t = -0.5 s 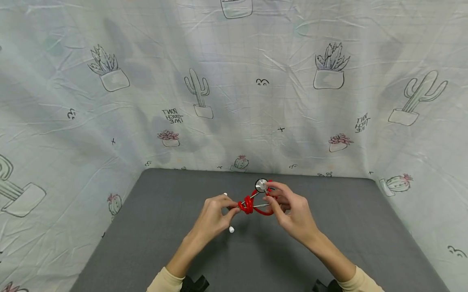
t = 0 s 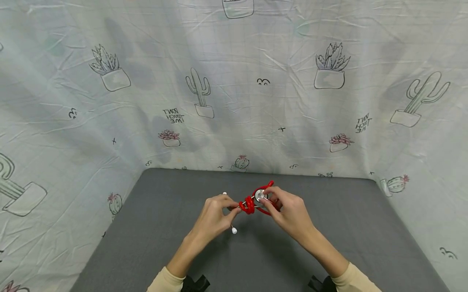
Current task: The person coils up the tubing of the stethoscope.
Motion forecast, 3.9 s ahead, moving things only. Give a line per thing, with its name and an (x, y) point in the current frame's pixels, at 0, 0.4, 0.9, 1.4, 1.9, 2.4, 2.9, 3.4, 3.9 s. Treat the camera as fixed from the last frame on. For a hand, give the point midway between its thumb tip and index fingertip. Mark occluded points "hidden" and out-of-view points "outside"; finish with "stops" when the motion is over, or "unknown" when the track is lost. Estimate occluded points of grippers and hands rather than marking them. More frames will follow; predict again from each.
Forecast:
red stethoscope: (249, 205) (250, 202) (252, 197) (253, 197) (260, 206) (259, 204) (263, 206) (267, 221) (267, 233)
left hand: (238, 212) (238, 209) (240, 204) (242, 204) (247, 216) (247, 214) (250, 214) (253, 229) (255, 240)
right hand: (260, 201) (260, 199) (266, 191) (268, 188) (278, 193) (277, 189) (275, 193) (280, 212) (281, 223)

